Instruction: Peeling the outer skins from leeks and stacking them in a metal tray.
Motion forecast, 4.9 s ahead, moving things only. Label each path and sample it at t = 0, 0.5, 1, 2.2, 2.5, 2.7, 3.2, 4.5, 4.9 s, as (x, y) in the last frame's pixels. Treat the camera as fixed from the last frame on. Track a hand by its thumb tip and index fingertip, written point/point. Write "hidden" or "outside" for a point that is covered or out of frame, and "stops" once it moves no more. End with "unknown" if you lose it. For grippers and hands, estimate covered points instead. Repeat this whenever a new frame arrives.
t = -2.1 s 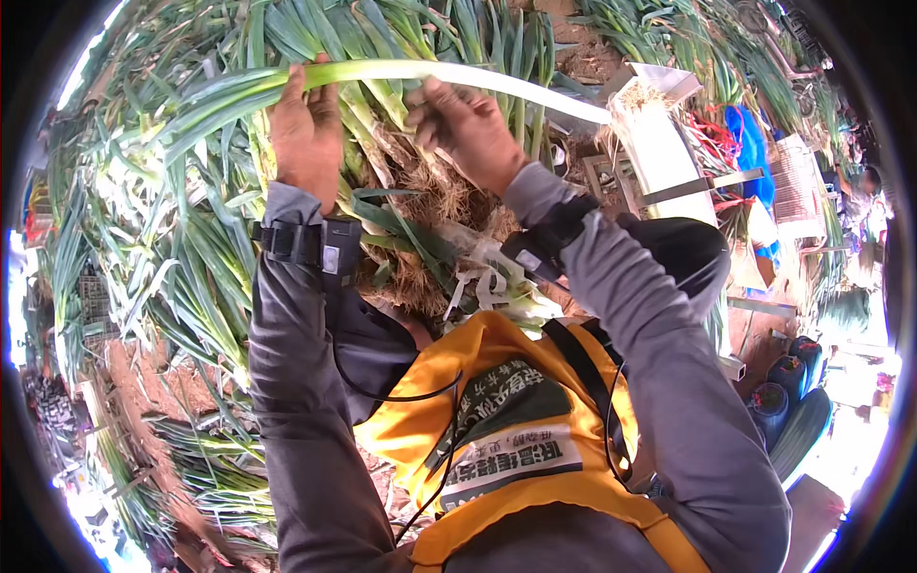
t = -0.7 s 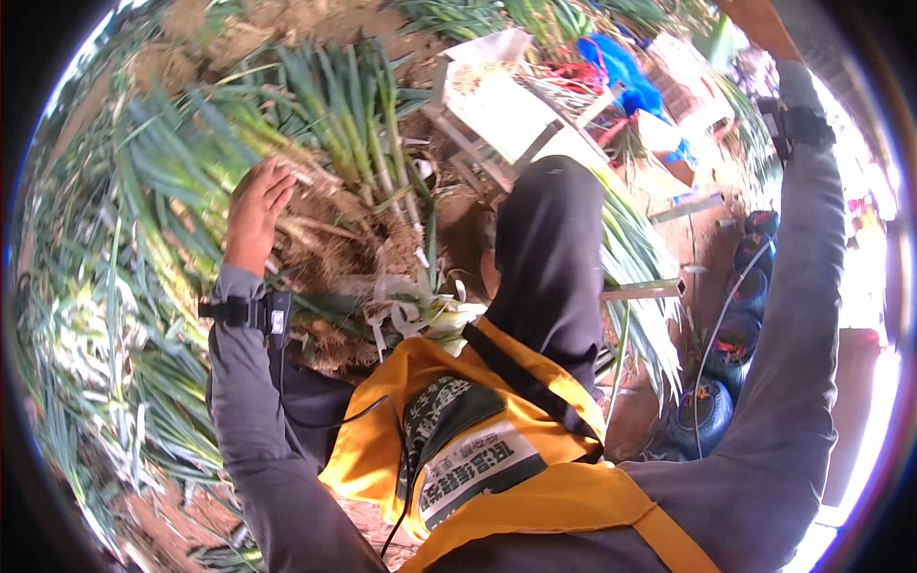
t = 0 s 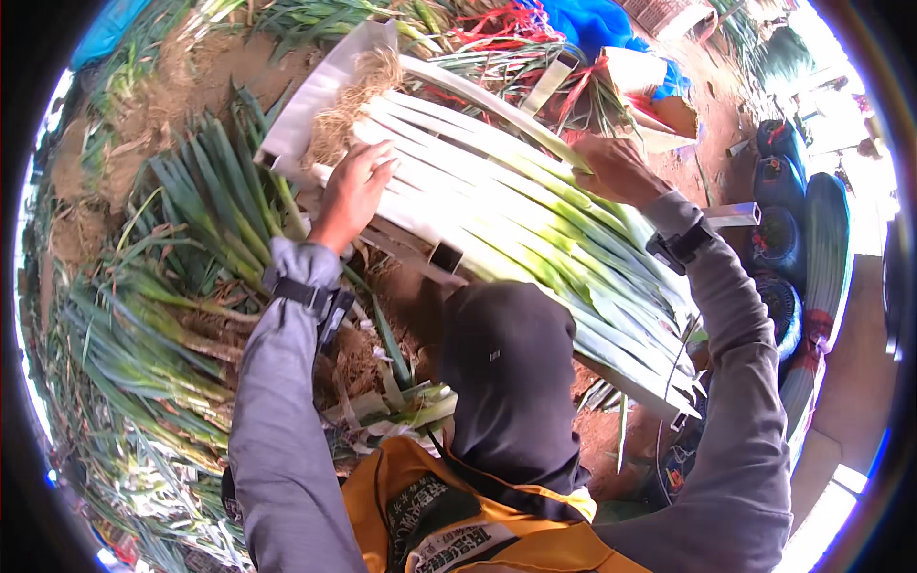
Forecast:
peeled white leek with green leaves: (552, 142) (543, 152) (539, 165) (538, 158) (551, 163) (547, 167) (535, 141) hidden hidden
leek with a loose outer leaf: hidden hidden hidden hidden hidden hidden hidden (210, 392) (203, 422)
left hand: (393, 166)/(390, 145) (433, 116)/(432, 105) (426, 121)/(428, 109) (424, 123)/(429, 103) (427, 121)/(431, 103) (428, 123)/(432, 104) (388, 188)/(361, 153) (165, 507)/(160, 492) (160, 492)/(160, 482)
right hand: (580, 177)/(582, 157) (556, 172)/(556, 150) (555, 184)/(553, 163) (554, 173)/(549, 157) (571, 176)/(569, 166) (568, 184)/(569, 177) (607, 165)/(598, 145) (251, 427)/(256, 409) (226, 435)/(231, 423)

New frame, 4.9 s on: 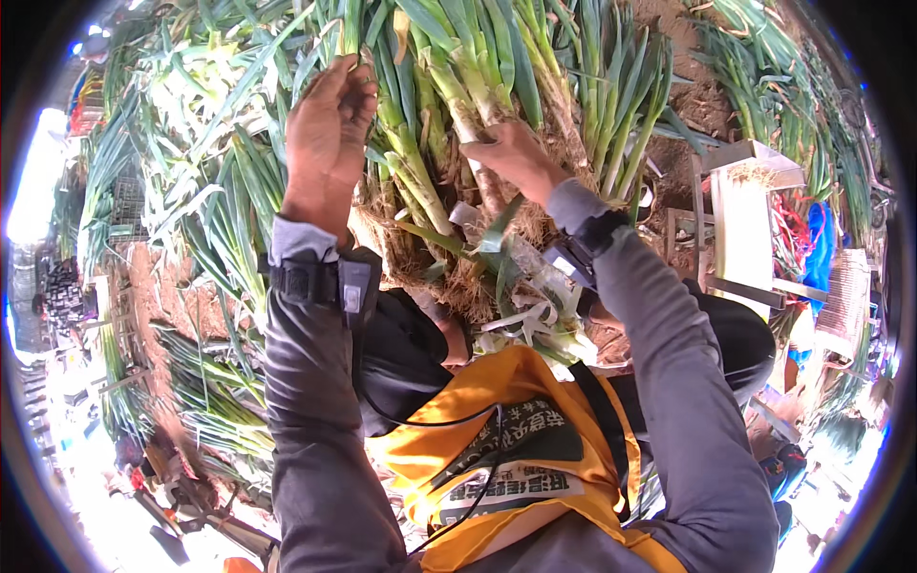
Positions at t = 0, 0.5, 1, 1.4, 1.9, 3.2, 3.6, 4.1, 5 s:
leek with a loose outer leaf: (461, 115) (459, 120) (577, 155) (687, 141) (414, 98) (475, 103) (465, 94) (460, 125) (376, 122)
left hand: (341, 64)/(353, 63) (422, 84)/(434, 100) (487, 66)/(494, 80) outside (341, 13)/(337, 17) (442, 21)/(427, 15) (417, 28)/(429, 19) (377, 15)/(384, 11) (306, 41)/(326, 39)
right hand: (465, 151)/(480, 152) (483, 202)/(501, 203) (668, 323)/(657, 292) (728, 382)/(735, 310) (532, 302)/(549, 288) (470, 119)/(507, 100) (498, 121)/(508, 131) (512, 141)/(511, 143) (439, 250)/(460, 237)

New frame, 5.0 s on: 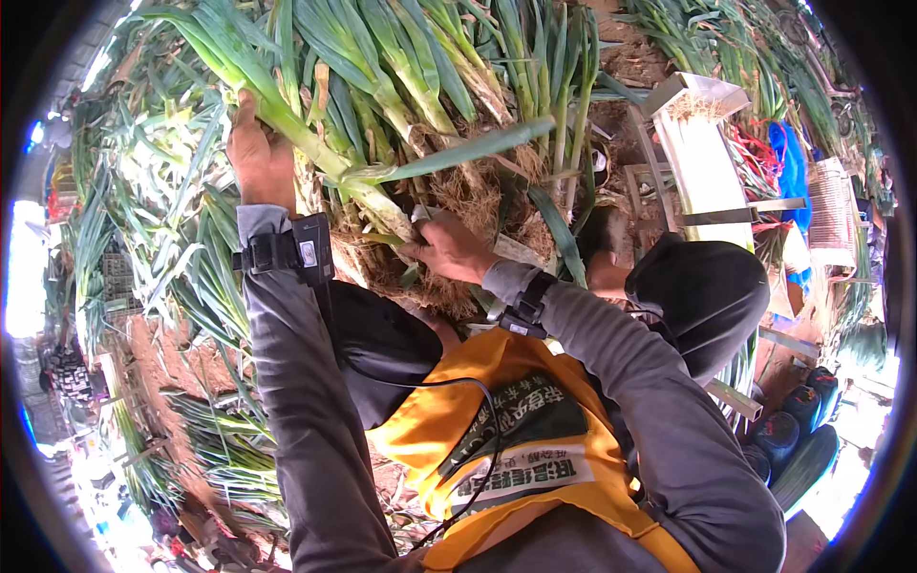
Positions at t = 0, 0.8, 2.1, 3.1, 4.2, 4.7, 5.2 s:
leek with a loose outer leaf: (315, 150) (303, 224) stops
thick leek with bushy roots: (470, 69) (428, 63) (442, 106) (346, 138) (373, 118) (342, 142) (323, 130)
left hand: (241, 94)/(258, 89) (288, 86)/(291, 84) (325, 7)/outside (233, 83)/(250, 60) (323, 61)/(318, 57) (290, 60)/(280, 54) (250, 69)/(248, 70)
right hand: (401, 254)/(418, 238) (461, 132)/(477, 134) (557, 278)/(574, 239) (514, 265)/(508, 255) (386, 139)/(412, 94) (455, 136)/(455, 146) (529, 236)/(536, 222)

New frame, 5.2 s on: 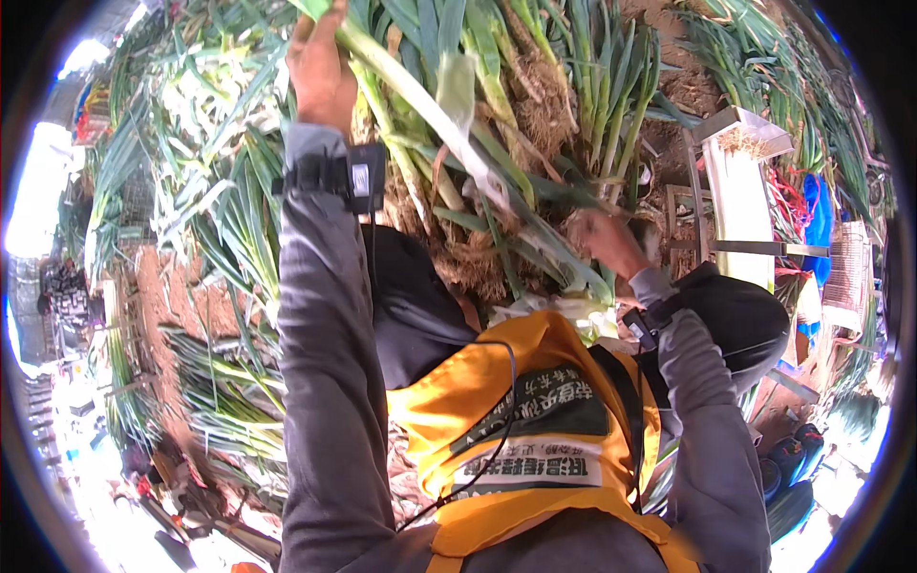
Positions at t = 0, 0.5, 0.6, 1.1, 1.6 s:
thick leek with bushy roots: (404, 83) (457, 80) (435, 96) (397, 100) (385, 108)
left hand: (341, 9)/(336, 11) (400, 5)/(412, 3) (375, 6)/(386, 6) (300, 18)/(316, 15) (283, 38)/(304, 37)
right hand: (574, 232)/(581, 220) (430, 29)/(447, 23) (454, 42)/(469, 49) (556, 253)/(558, 252) (469, 201)/(465, 172)

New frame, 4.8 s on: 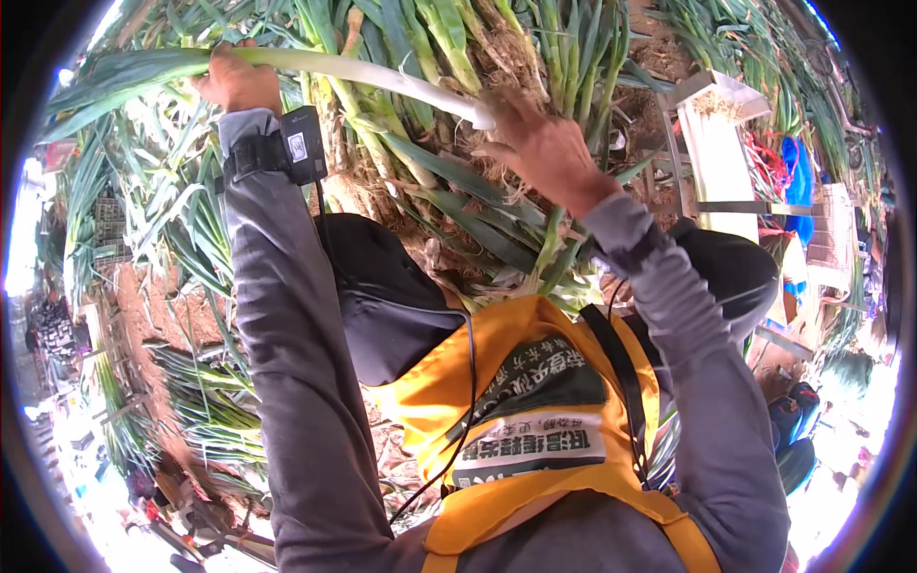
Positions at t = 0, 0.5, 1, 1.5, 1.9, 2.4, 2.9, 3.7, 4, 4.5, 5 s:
thick leek with bushy roots: (330, 64) (338, 93) (362, 70) (345, 90) (374, 50) (369, 64) (368, 70) (370, 54) (374, 56) (378, 54) (371, 70)
left hand: (225, 50)/(199, 63) (246, 55)/(230, 56) outside (236, 18)/(244, 18) (224, 7)/outside (244, 1)/(272, 0) (228, 22)/(250, 20) outside outside/(289, 1) (306, 2)/(279, 9) (288, 15)/(257, 24)
right hand: (488, 150)/(492, 115) (558, 215)/(557, 198) (523, 146)/(508, 105) (681, 86)/(671, 68) (483, 153)/(489, 125) (474, 150)/(482, 143) (672, 124)/(666, 123) (474, 123)/(479, 110) (476, 123)/(482, 110) (475, 132)/(479, 118) (532, 248)/(531, 231)

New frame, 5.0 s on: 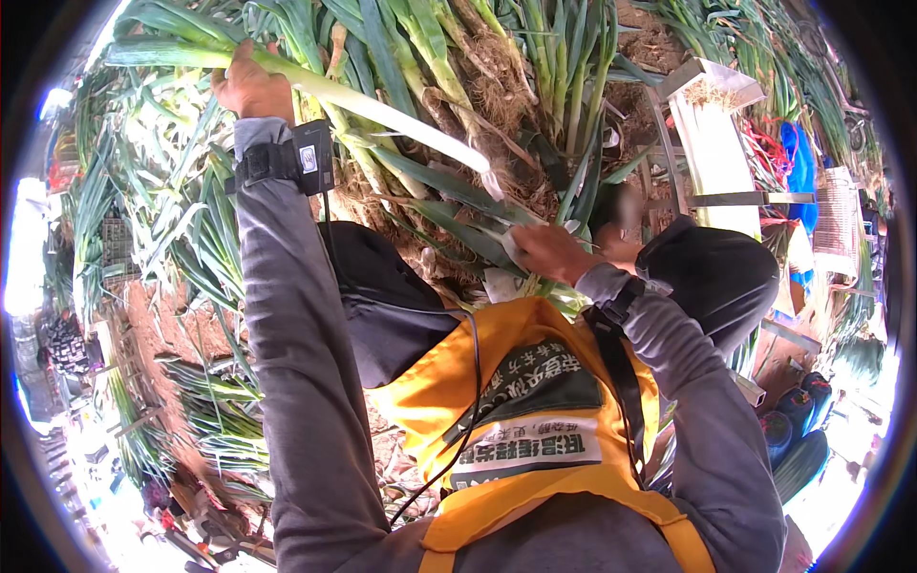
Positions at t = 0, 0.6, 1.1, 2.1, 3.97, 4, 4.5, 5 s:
thick leek with bushy roots: (341, 95) (320, 103) (309, 90) (326, 106) (319, 101) (320, 98) (322, 115) (313, 127)
left hand: (253, 50)/(225, 61) (238, 65)/(213, 67) (239, 59)/(234, 52) (234, 59)/(231, 52) (151, 70)/(197, 24) (149, 72)/(195, 25) (158, 94)/(190, 34) (166, 87)/(187, 38)
right hand: (516, 255)/(514, 238) (482, 170)/(480, 155) (494, 174)/(479, 151) (484, 183)/(476, 164) (527, 140)/(525, 136) (543, 135)/(538, 131) (495, 191)/(488, 183) (491, 218)/(488, 225)

